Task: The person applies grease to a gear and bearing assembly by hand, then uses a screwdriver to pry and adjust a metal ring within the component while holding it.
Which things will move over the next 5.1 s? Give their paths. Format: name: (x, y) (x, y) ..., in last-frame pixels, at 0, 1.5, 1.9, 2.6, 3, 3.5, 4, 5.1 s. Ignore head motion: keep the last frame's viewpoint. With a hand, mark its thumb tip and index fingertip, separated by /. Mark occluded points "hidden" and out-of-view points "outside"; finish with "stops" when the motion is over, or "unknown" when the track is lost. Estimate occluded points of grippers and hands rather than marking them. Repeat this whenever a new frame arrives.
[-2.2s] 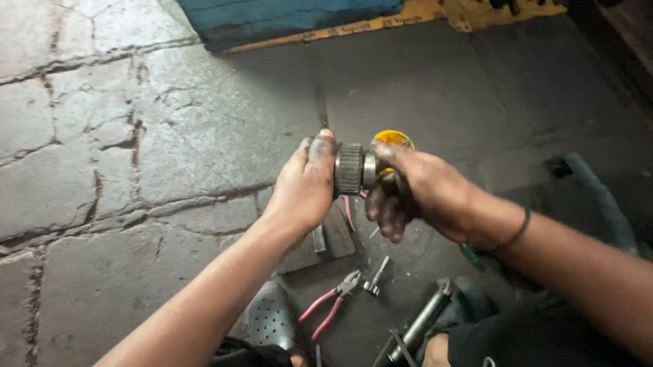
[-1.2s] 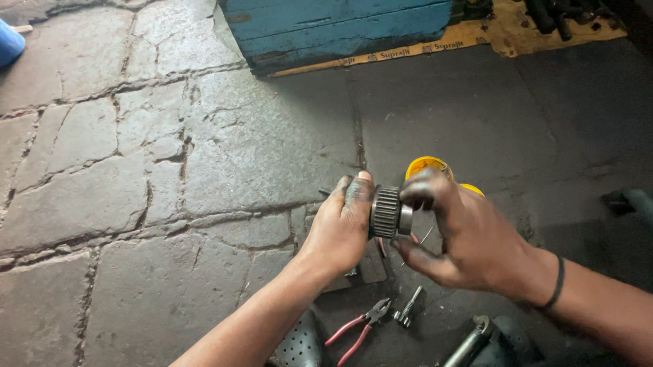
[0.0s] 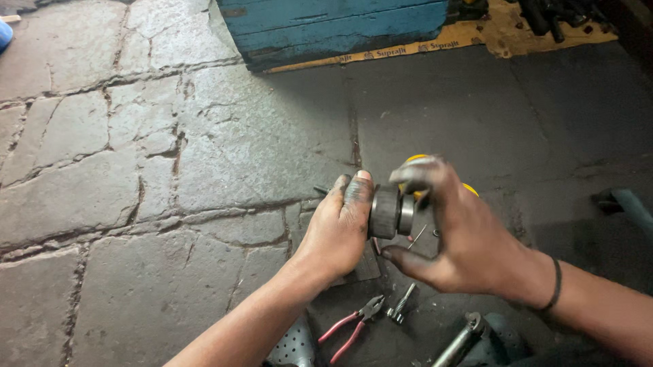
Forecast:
steel gear and bearing assembly: (387, 213) (381, 207) (383, 212) (383, 208) (374, 205) (378, 207) (381, 222) (279, 217)
left hand: (364, 176)/(354, 185) (358, 167)/(356, 182) (361, 172)/(351, 180) (359, 172)/(348, 176) (349, 170)/(363, 192) (357, 169)/(368, 189) (430, 248)/(400, 186) (313, 242)/(301, 201)
right hand: (395, 227)/(404, 176) (417, 162)/(387, 203) (384, 241)/(391, 185) (391, 179)/(369, 206) (399, 209)/(396, 193) (386, 243)/(396, 183) (378, 257)/(390, 187) (407, 250)/(407, 250)

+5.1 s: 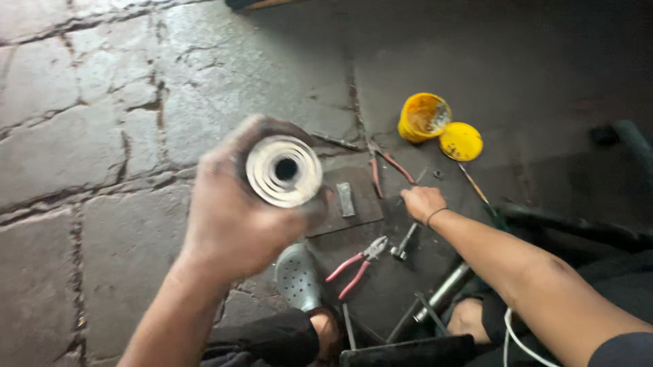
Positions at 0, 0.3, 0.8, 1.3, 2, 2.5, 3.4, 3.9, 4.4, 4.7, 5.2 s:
steel gear and bearing assembly: (284, 171) (280, 203) (287, 203) (297, 189) (412, 196) (439, 193) (414, 181) (418, 181) (417, 186) (415, 188) (414, 189)
thin metal pick screwdriver: (416, 182) (416, 182) hidden hidden (486, 180) (468, 177) (454, 165) (447, 162) (455, 163) (457, 165) (447, 174)
left hand: (323, 197)/(306, 152) (317, 230)/(302, 180) (320, 236)/(309, 184) (323, 217)/(313, 174) (440, 215)/(403, 116) (446, 198)/(413, 110) (439, 193)/(391, 104) (446, 188)/(391, 104) (449, 201)/(394, 107) stops
right hand: (410, 201)/(409, 201) (398, 197)/(399, 196) (396, 207)/(400, 206) (391, 199)/(393, 186) (519, 221)/(511, 177) (503, 217)/(493, 173) (478, 197)/(470, 158) (472, 192)/(459, 160) (485, 186)/(469, 163) (478, 181)/(457, 163) (463, 185)/(441, 175)

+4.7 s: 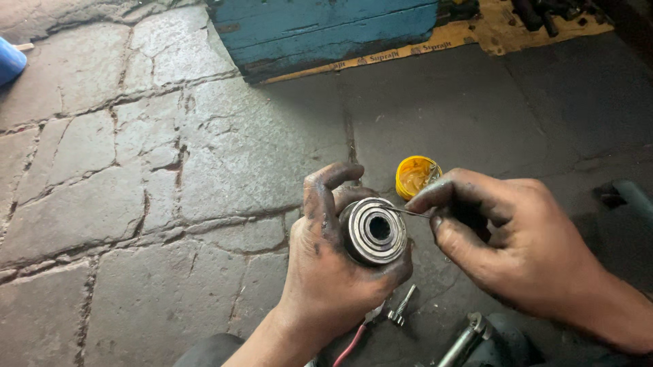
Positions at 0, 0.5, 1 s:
steel gear and bearing assembly: (373, 231) (372, 233) (358, 228)
left hand: (404, 247)/(353, 169) (402, 246)/(353, 167) (386, 238)/(337, 165)
right hand: (437, 228)/(418, 211) (427, 231)/(410, 222) (443, 234)/(418, 192)

